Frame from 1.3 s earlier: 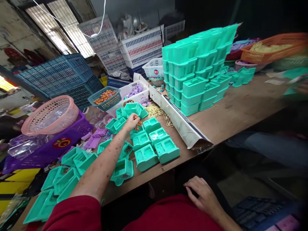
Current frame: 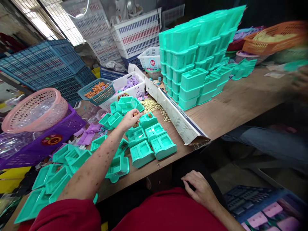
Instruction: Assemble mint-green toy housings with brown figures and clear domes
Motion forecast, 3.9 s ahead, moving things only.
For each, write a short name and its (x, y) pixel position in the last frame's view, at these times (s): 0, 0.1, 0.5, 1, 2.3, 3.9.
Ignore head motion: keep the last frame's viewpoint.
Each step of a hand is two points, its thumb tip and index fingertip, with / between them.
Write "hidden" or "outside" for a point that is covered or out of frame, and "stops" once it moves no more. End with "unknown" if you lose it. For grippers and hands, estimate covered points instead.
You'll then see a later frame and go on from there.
handful of brown figures: (136, 118) (135, 121) (138, 120) (152, 119) (142, 141) hidden
left hand: (145, 114)/(140, 117) (143, 119)/(139, 121) (144, 119)/(142, 122) (157, 119)/(155, 121) (147, 143)/(147, 140) (147, 115)/(144, 117)

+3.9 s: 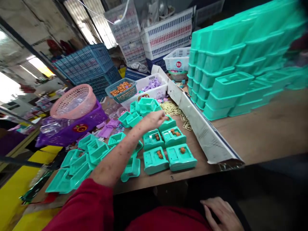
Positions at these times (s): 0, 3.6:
left hand: (167, 120)/(164, 122) (151, 107)/(154, 104)

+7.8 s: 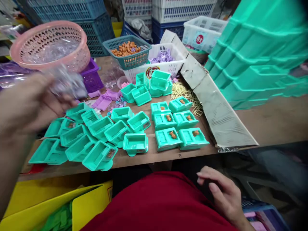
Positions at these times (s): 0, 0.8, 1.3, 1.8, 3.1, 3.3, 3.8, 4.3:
bunch of clear plastic domes: (67, 83) (198, 189) (186, 185) (182, 174) (189, 171) (190, 172) (197, 168) (206, 183)
clear plastic dome: hidden hidden hidden (175, 154) (182, 136) (184, 138) (183, 139) (191, 140)
left hand: (60, 75)/(73, 79) (197, 197)/(205, 172) (185, 171)/(183, 169) (174, 154)/(161, 132) (177, 147)/(182, 138) (177, 147)/(183, 141) (178, 146)/(182, 142) (198, 180)/(219, 177)
right hand: (207, 182)/(197, 175) (198, 183)/(190, 168) (184, 176)/(173, 167) (178, 168)/(175, 167) (186, 167)/(180, 164) (187, 169)/(180, 166) (196, 163)/(189, 160) (198, 184)/(190, 170)

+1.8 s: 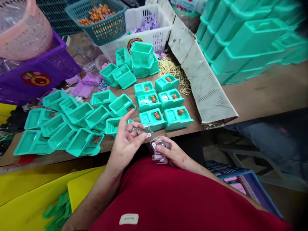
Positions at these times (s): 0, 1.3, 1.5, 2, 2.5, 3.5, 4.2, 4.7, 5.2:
bunch of clear plastic domes: (160, 151) (168, 148) (168, 149) (175, 144) (180, 157) (196, 151) (197, 153) stops
clear plastic dome: (146, 133) (158, 116) (159, 117) (158, 117) (154, 116) stops
clear plastic dome: hidden hidden hidden hidden (172, 141) (182, 103) (182, 112) (182, 111) (184, 116)
left hand: (148, 134)/(135, 113) (159, 127)/(164, 117) (158, 127)/(164, 121) (158, 126)/(163, 122) (171, 155)/(191, 150) (192, 105)/(189, 103) (193, 115)/(192, 108) (192, 115)/(192, 106) (194, 119)/(193, 114)
right hand: (156, 147)/(155, 146) (164, 144)/(160, 143) (164, 146)/(160, 145) (172, 139)/(168, 138) (171, 158)/(168, 147) (191, 149)/(187, 143) (192, 150)/(188, 146) stops

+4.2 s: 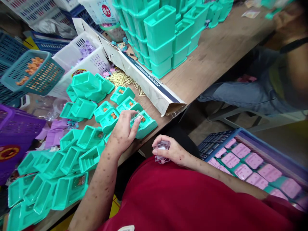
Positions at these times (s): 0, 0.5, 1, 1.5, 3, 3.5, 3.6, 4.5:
bunch of clear plastic domes: (162, 151) (162, 152) (163, 153) (163, 150) (147, 155) (137, 172) (137, 172) (145, 155)
clear plastic dome: (137, 119) (137, 118) (144, 120) (145, 118) (143, 120) stops
clear plastic dome: hidden hidden hidden hidden (137, 156) (87, 161) (78, 147) (109, 115)
left hand: (140, 120)/(139, 113) (142, 120)/(139, 112) (149, 121)/(148, 116) (152, 130)/(152, 119) (147, 167)/(150, 163) (91, 154)/(84, 144) (79, 143)/(77, 135) (115, 118)/(118, 114)
right hand: (152, 153)/(155, 147) (153, 154)/(155, 147) (155, 153)/(156, 147) (154, 152)/(156, 146) (142, 145)/(143, 144) (127, 169)/(131, 170) (127, 170)/(132, 170) (138, 152)/(140, 155)

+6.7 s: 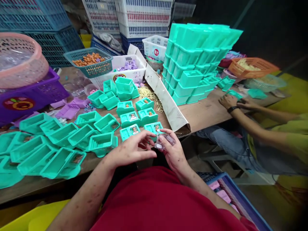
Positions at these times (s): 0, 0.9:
bunch of clear plastic domes: (163, 142) (165, 152)
clear plastic dome: (158, 144) (151, 110)
left hand: (157, 150)/(158, 137) (154, 112)/(153, 109)
right hand: (160, 136)/(161, 131) (166, 140)/(158, 146)

